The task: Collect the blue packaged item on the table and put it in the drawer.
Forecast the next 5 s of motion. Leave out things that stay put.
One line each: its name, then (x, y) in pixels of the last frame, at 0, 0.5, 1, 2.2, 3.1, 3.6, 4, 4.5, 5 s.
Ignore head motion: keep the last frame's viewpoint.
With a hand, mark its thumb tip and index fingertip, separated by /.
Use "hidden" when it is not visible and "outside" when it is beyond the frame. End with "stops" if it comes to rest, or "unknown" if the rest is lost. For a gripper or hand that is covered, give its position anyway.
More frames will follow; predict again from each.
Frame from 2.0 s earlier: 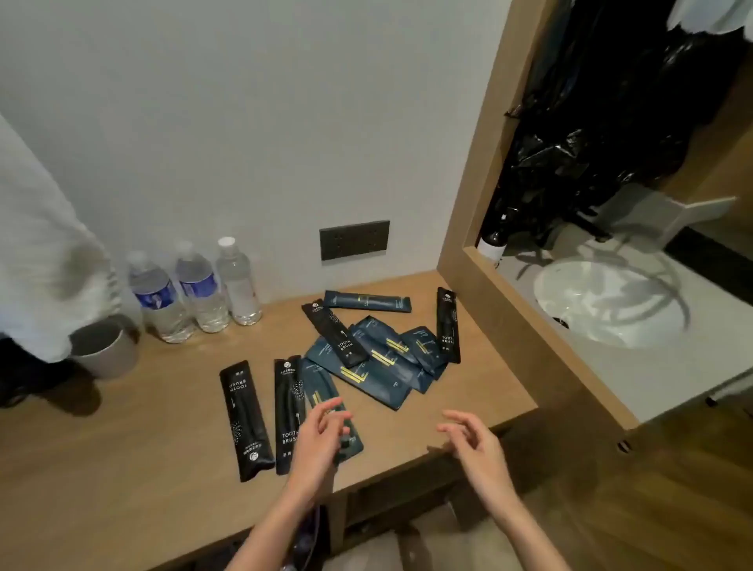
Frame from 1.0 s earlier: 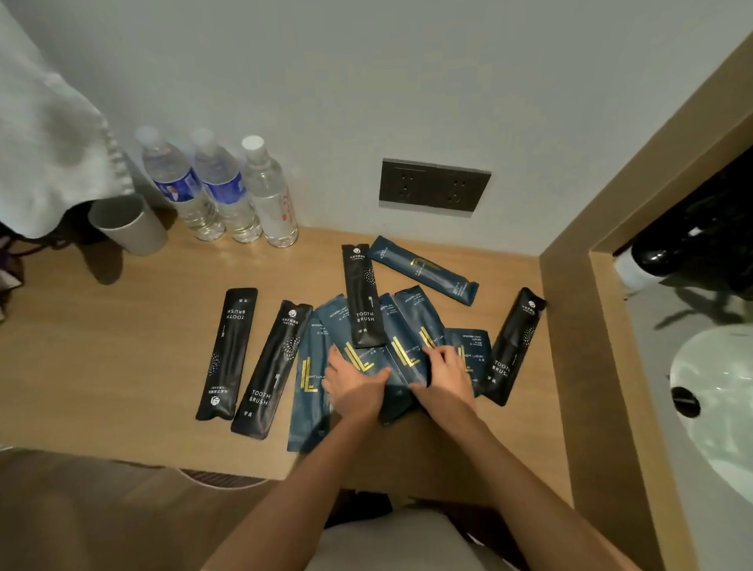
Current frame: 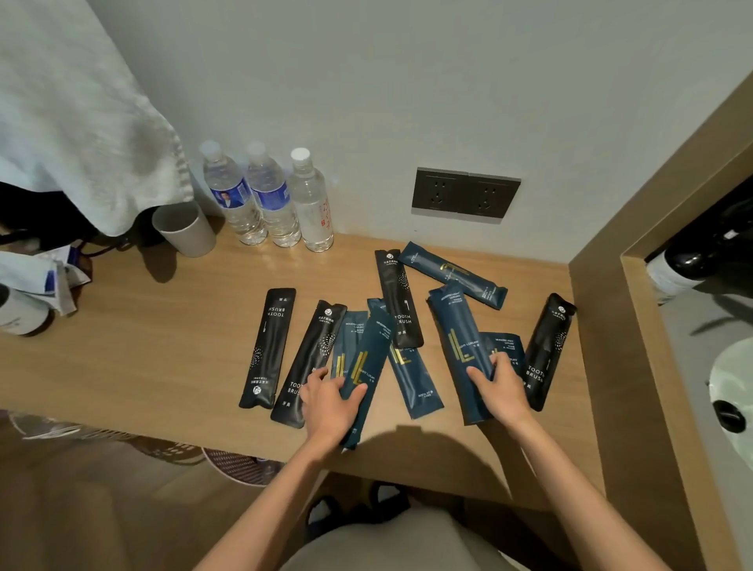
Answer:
blue packet with gold logo: (345, 359) (352, 370) (348, 351) outside outside outside outside outside outside
blue packet with gold logo: (367, 371) (376, 365) (362, 342) outside outside outside outside outside outside
blue packet with gold logo: (464, 344) (464, 331) (480, 323) outside outside outside outside outside outside
left hand: (362, 383)/(348, 385) (373, 388)/(367, 388) (363, 365)/(357, 376) outside outside outside outside outside outside
right hand: (470, 366)/(484, 371) (465, 348)/(476, 350) (485, 343)/(490, 338) outside outside outside outside outside outside

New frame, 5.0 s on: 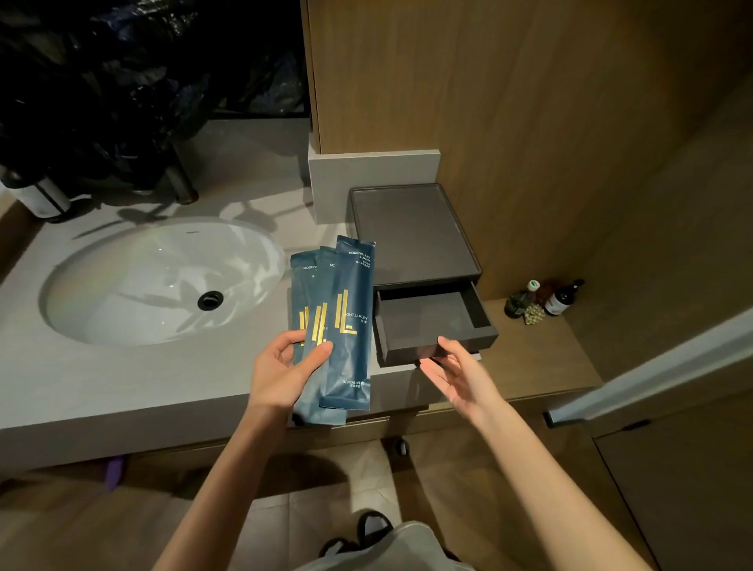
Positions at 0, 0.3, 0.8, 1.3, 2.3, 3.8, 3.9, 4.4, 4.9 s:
blue packet with gold logo: (301, 330) (308, 330) (326, 332) (339, 335) (317, 335) (420, 351) (436, 373) (435, 346) (429, 346)
blue packet with gold logo: (324, 332) (328, 334) (347, 338) (359, 342) (344, 340) (468, 340) (493, 347) (520, 367) (513, 363)
blue packet with gold logo: (349, 324) (357, 324) (376, 327) (389, 332) (444, 360) hidden hidden (389, 313) (389, 313)
dark gray box drawer: (433, 326) (438, 333) (443, 353) (437, 351) stops
left hand: (331, 347)/(320, 336) (337, 348)/(327, 337) (355, 351)/(346, 339) (372, 355)/(359, 342) (344, 342)/(337, 336) (420, 352)/(431, 341) (428, 372)/(439, 358) (429, 347)/(432, 327) (443, 353)/(424, 312)
right hand: (434, 341)/(434, 343) (440, 361)/(439, 364) (447, 397)/(445, 396) (457, 407)/(456, 432) (457, 355)/(449, 369) (483, 325)/(478, 335) (504, 330)/(492, 339) (525, 347)/(508, 350) (521, 343)/(505, 348)

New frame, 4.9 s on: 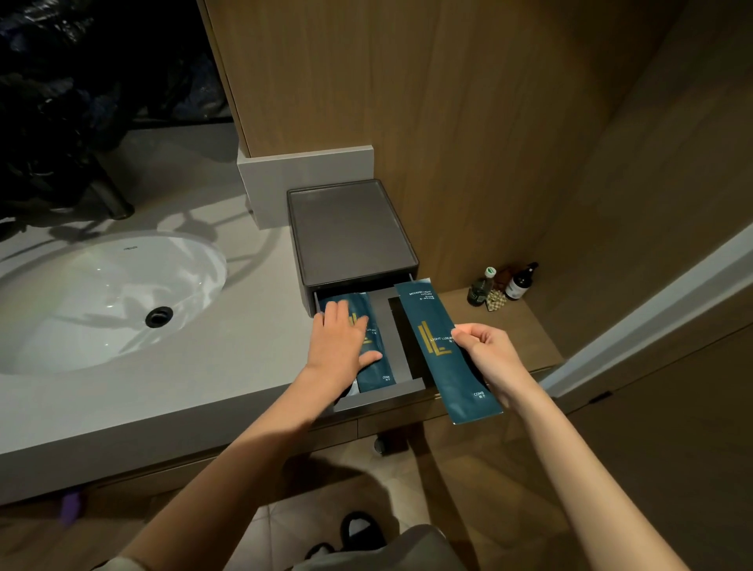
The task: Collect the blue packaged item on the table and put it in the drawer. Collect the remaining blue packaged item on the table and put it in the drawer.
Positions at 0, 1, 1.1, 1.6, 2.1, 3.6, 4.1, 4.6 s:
blue packet with gold logo: (366, 341) (359, 339) (356, 339) (346, 339) (346, 339) (346, 339) (346, 339) hidden
blue packet with gold logo: (445, 350) (419, 346) (408, 340) (381, 333) (374, 336) (367, 339) (367, 339) hidden
left hand: (383, 347)/(364, 308) (378, 366)/(365, 313) (372, 364)/(356, 316) (362, 363)/(343, 314) (361, 361)/(350, 311) (356, 342)/(352, 305) (122, 439)/(118, 408) outside
right hand: (453, 330)/(440, 336) (429, 327)/(421, 330) (419, 320)/(416, 318) (401, 309)/(396, 305) (374, 341)/(362, 316) (380, 330)/(372, 303) (258, 354)/(244, 333) outside

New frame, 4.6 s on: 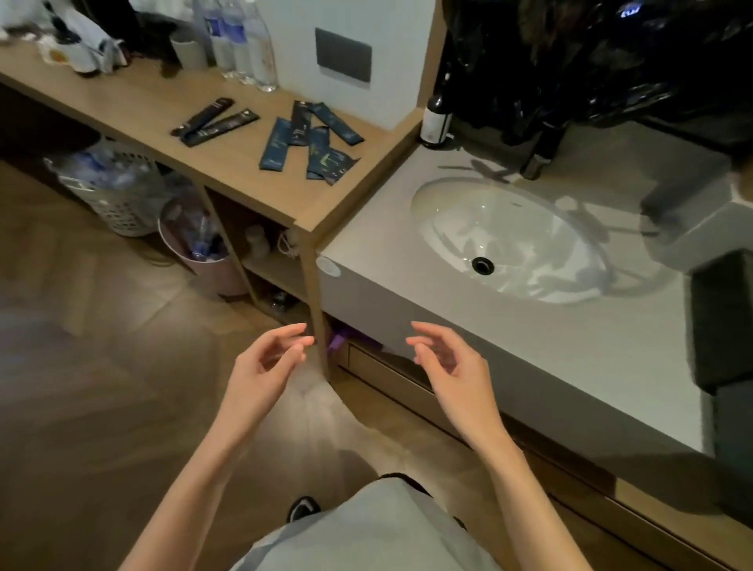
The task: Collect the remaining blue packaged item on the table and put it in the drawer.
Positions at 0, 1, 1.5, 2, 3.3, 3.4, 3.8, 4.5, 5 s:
blue packet with gold logo: (277, 144) (277, 144) (277, 144) (277, 144) (253, 94) (254, 94) (261, 80) (266, 62) (251, 70)
blue packet with gold logo: (318, 153) (318, 153) (318, 153) (318, 149) (317, 160) (316, 155) (303, 99) (288, 79) (271, 89)
left hand: (303, 344)/(310, 324) (214, 106)/(218, 103) (272, 125)/(263, 128) (280, 150)/(268, 149) (248, 103)/(256, 89) (250, 104)/(260, 97) (261, 90)/(269, 90) (268, 80)/(268, 79) (253, 85)/(253, 89)
right hand: (419, 344)/(409, 325) (284, 113)/(285, 108) (313, 136)/(323, 134) (304, 158)/(329, 150) (305, 151)/(329, 151) (306, 145)/(324, 143) (288, 86)/(304, 92) (311, 75)/(317, 83) (335, 130)/(352, 128)

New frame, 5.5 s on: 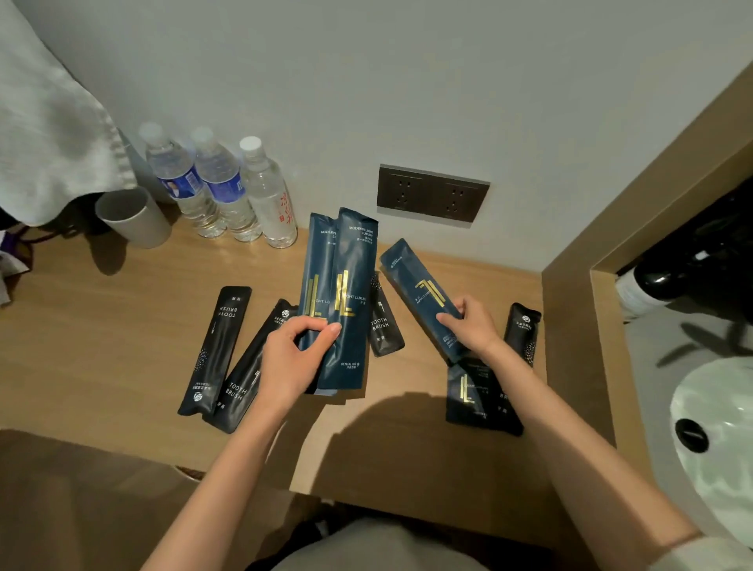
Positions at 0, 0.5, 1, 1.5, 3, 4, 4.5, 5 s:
blue packet with gold logo: (316, 297) (355, 416) outside outside outside outside stops
blue packet with gold logo: (349, 299) (401, 419) outside hidden outside outside outside outside
blue packet with gold logo: (427, 299) (531, 500) outside hidden outside outside hidden hidden
left hand: (336, 325)/(334, 330) (371, 452)/(370, 447) outside outside outside outside outside outside
right hand: (438, 313)/(447, 313) (531, 524)/(543, 512) outside unknown

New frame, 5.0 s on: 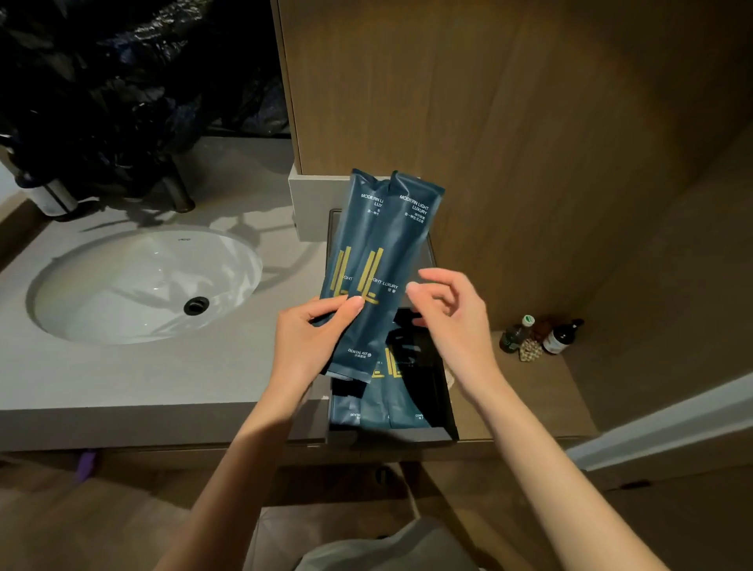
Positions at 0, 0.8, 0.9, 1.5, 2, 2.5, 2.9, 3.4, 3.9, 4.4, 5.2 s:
blue packet with gold logo: (373, 271) (373, 271) (373, 271) (373, 271) (373, 271) (373, 271) (373, 271) (371, 272) (388, 286) (397, 306) (417, 366)
blue packet with gold logo: (349, 261) (337, 360) (332, 356) (317, 336) (310, 334) (308, 335) (307, 338) (291, 339) (299, 342) (310, 344) (305, 356)
blue packet with gold logo: (386, 277) (411, 398) (416, 402) (411, 370) (409, 363) (411, 364) (412, 364) (416, 381) (419, 398) (419, 398) hidden
left hand: (361, 300)/(359, 293) (348, 381)/(357, 374) (341, 374)/(351, 367) (328, 355)/(338, 345) (319, 350)/(330, 342) (317, 352)/(329, 343) (315, 355)/(327, 346) (296, 349)/(308, 339) (303, 352)/(313, 340) (316, 354)/(326, 343) (310, 365)/(319, 352)
right hand: (411, 286)/(420, 274) (415, 376)/(409, 385) (422, 380)/(417, 391) (420, 338)/(429, 343) (385, 389)/(392, 341) (411, 385)/(405, 340) (421, 380)/(404, 340) (362, 327)/(354, 280) (387, 339)/(369, 305) (389, 330)/(408, 298) (431, 397)/(424, 355)

